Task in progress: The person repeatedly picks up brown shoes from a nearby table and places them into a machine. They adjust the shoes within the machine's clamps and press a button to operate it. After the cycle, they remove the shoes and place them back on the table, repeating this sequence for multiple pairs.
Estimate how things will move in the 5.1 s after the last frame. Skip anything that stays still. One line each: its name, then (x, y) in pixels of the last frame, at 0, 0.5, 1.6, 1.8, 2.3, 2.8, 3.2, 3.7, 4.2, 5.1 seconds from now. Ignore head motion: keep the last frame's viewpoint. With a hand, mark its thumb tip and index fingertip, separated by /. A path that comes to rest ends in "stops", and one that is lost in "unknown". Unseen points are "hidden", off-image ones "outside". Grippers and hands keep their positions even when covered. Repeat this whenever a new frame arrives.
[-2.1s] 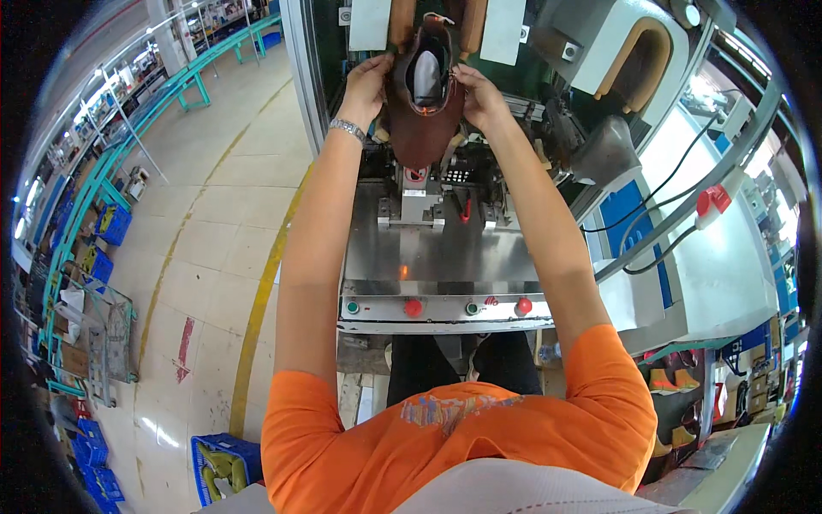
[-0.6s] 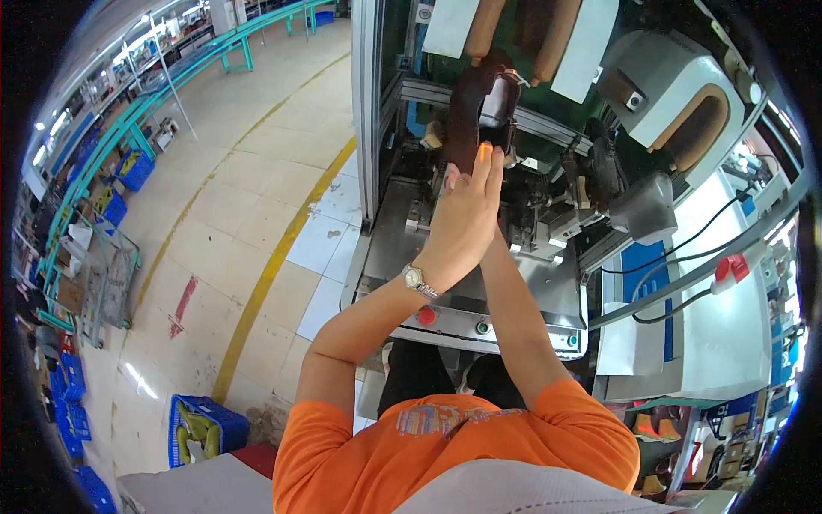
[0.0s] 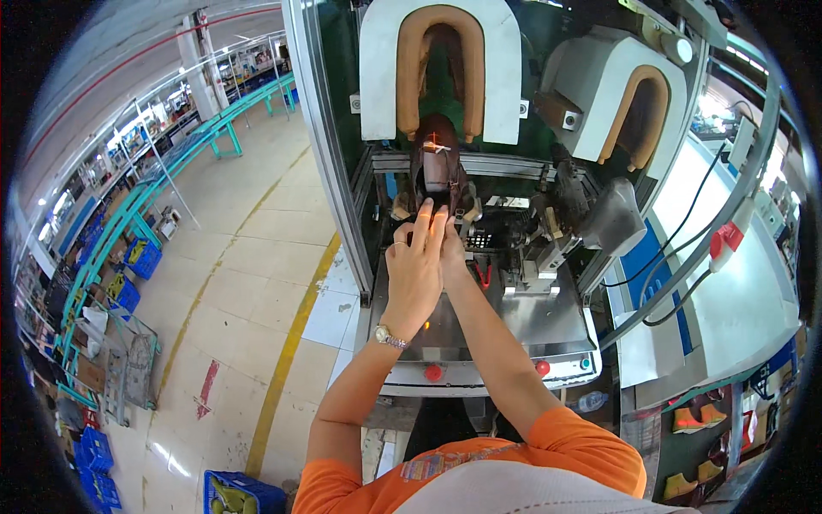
brown leather boot upper: (437, 164) (437, 168) (430, 173) (430, 173) (436, 165) (441, 165) (416, 177) stops
left hand: (432, 254)/(439, 212) (432, 264)/(443, 217) (382, 331)/(371, 311) (432, 270)/(426, 239) (437, 244)/(442, 207) (450, 241)/(453, 209) (343, 359)/(333, 349) (347, 375)/(339, 357) (606, 390)/(617, 381) (682, 380)/(711, 349)
right hand: (448, 219)/(430, 218) (450, 223)/(439, 224) (483, 278)/(478, 273) (463, 234)/(454, 235) (442, 226)/(438, 231) (447, 231)/(442, 231) (516, 384)/(506, 380) (610, 445)/(612, 443) (632, 458)/(635, 456) (697, 446)/(702, 449)

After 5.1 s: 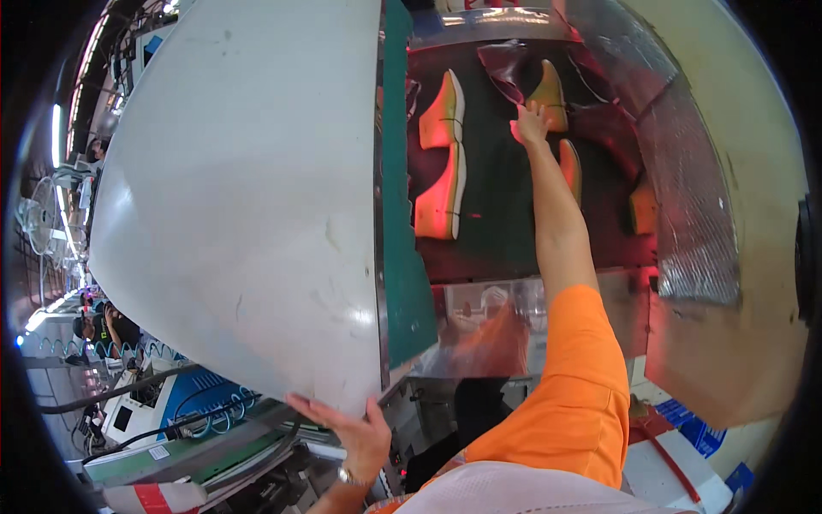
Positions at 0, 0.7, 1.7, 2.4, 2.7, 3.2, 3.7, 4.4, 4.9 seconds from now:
brown leather boot upper: (503, 67) (506, 89) outside outside outside outside outside outside outside
left hand: (370, 400)/(302, 401) (378, 401)/(319, 402) outside outside outside outside outside outside outside
right hand: (513, 122)/(519, 108) (528, 68)/(525, 57) outside (340, 431)/(345, 414) (340, 436)/(346, 415) (346, 436)/(349, 417) (352, 436)/(353, 420) outside outside

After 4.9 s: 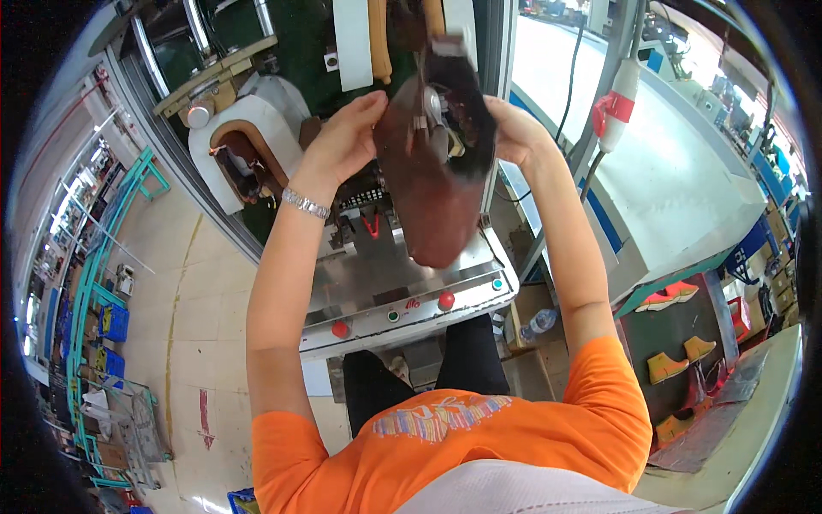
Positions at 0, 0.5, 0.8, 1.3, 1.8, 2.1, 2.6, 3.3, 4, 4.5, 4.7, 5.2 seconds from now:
brown leather boot upper: (247, 170) (247, 170) (247, 170) (247, 170) (247, 170) (247, 170) (247, 170) (247, 170) (248, 184) (442, 275) (481, 270) (509, 292)
brown leather boot upper: (434, 154) (431, 138) (437, 138) (424, 130) (429, 134) (429, 133) (418, 133) stops
left hand: (381, 97)/(397, 95) (396, 97)/(386, 92) (407, 126)/(396, 118) (451, 194)/(462, 181) (456, 223)/(455, 193) (456, 228)/(454, 195) (373, 240)/(366, 218) (292, 256)/(280, 244) (263, 283)/(255, 270) (377, 270)/(402, 262) (442, 298)/(441, 295) (464, 294)/(480, 292)
right hand: (472, 96)/(451, 97) (454, 86)/(449, 83) (470, 116)/(468, 114) (438, 185)/(423, 183) (438, 184)/(424, 185) (436, 181)/(423, 181) (488, 237)/(497, 226) (478, 248)/(481, 234) (265, 127)/(255, 122) (486, 230)/(481, 222) (528, 240)/(526, 235) (556, 259)/(551, 255)

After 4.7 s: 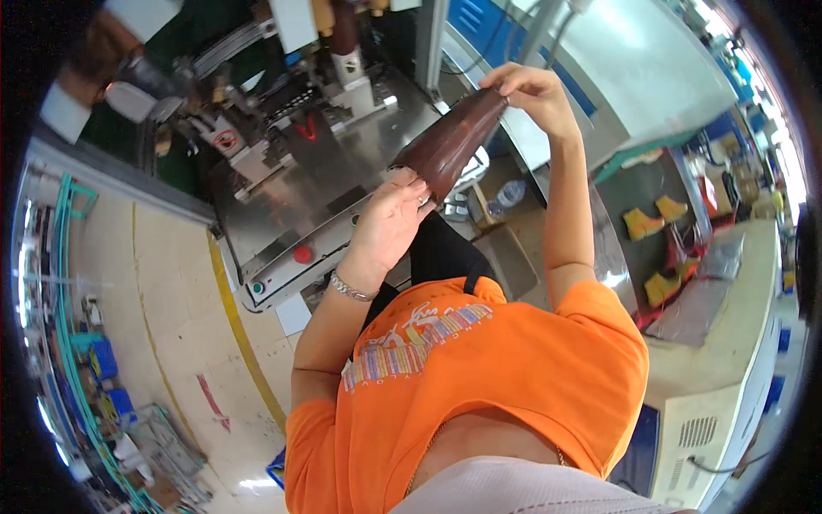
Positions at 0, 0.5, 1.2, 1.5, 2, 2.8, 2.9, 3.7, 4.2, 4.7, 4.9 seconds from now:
brown leather boot upper: (450, 144) (485, 164) (517, 220) (569, 241) (635, 181) stops
brown leather boot upper: (672, 249) (672, 249) (672, 249) (672, 249) (672, 249) (672, 249) (678, 234) (527, 109) (364, 167) (322, 213) (291, 220)
left hand: (417, 182)/(415, 179) (439, 174)/(457, 168) (527, 199)/(530, 191) (561, 210)/(565, 218) (588, 168)/(593, 158) (607, 160)/(632, 123) (608, 160)/(636, 125) (511, 175)/(519, 140) (380, 223)/(325, 130) (300, 156)/(322, 163) (267, 177)/(290, 177)
right hand: (506, 100)/(504, 94) (540, 120)/(537, 115) (569, 255)/(586, 211) (614, 257)/(613, 246) (624, 206)/(625, 214) (665, 248)/(664, 254) (675, 249)/(675, 253) (629, 244)/(601, 224) (395, 90)/(364, 112) (326, 131)/(314, 152) (318, 136)/(310, 155)

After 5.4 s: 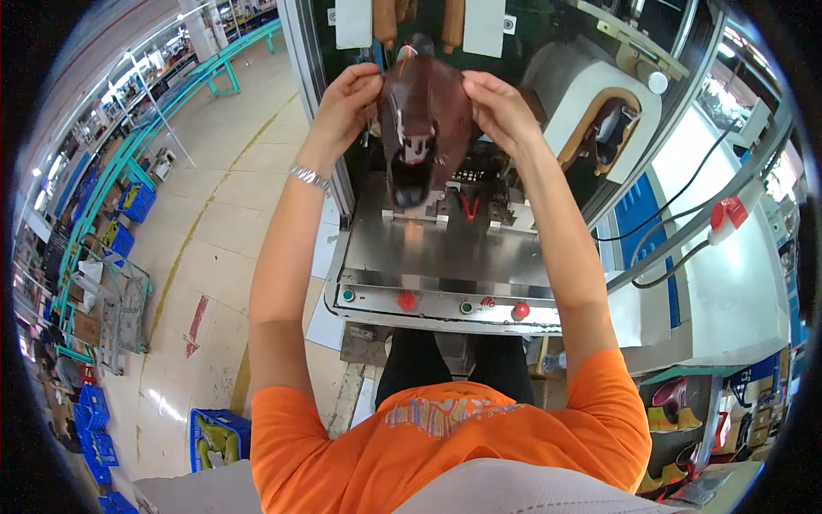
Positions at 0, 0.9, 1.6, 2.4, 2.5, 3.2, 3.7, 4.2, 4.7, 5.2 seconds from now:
brown leather boot upper: (608, 132) (608, 132) (608, 132) (608, 132) (608, 132) (608, 132) (613, 210) (579, 333) (607, 441) (700, 386)
brown leather boot upper: (421, 122) (416, 105) (421, 86) (419, 84) (417, 83) (419, 97) stops
left hand: (380, 86)/(381, 77) (379, 64)/(373, 55) (409, 152)/(421, 121) (401, 160)/(418, 125) (399, 161)/(417, 126) (343, 295)/(326, 283) (512, 300)/(509, 255) (600, 335)/(603, 323) (577, 378)/(572, 364) (627, 362)/(638, 347)
right hand: (465, 89)/(458, 81) (452, 60)/(452, 58) (438, 146)/(426, 147) (437, 146)/(425, 148) (435, 146)/(422, 149) (646, 216)/(656, 198) (675, 236)/(682, 225) (635, 379)/(642, 363) (641, 432)/(639, 437) (661, 413)/(664, 418)

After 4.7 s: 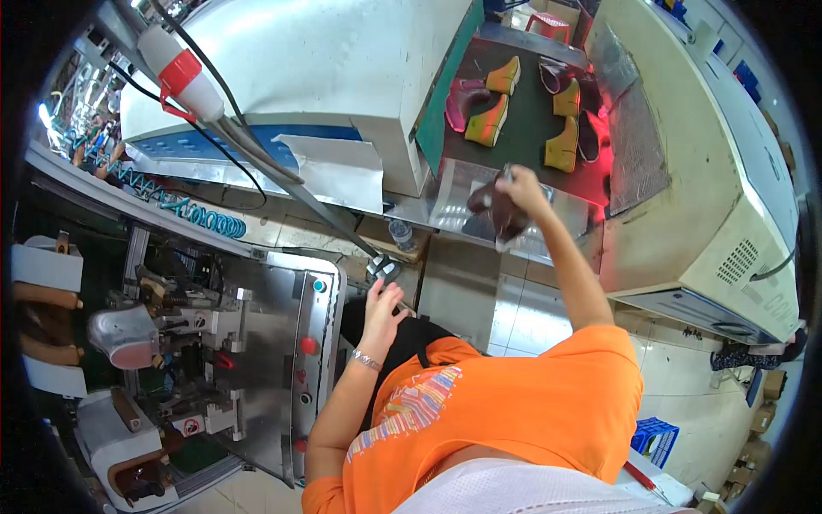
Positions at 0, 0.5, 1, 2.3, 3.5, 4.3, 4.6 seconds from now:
brown leather boot upper: (503, 209) (480, 58) (480, 58) (480, 58) (480, 58) hidden hidden
brown leather boot upper: (555, 75) (555, 75) (555, 75) (555, 75) (523, 105) (252, 333) (255, 385)
left hand: (394, 287)/(382, 278) (381, 227)/(367, 204) (408, 220)/(402, 191) (396, 109)/(376, 79) (417, 145)/(413, 124) (222, 329)/(242, 304) (229, 357)/(249, 347)
right hand: (499, 181)/(506, 181) (493, 125)/(501, 119) (501, 266)/(504, 230) (551, 108)/(554, 99) (546, 99)/(533, 86) (382, 271)/(371, 274) (250, 297)/(237, 302)

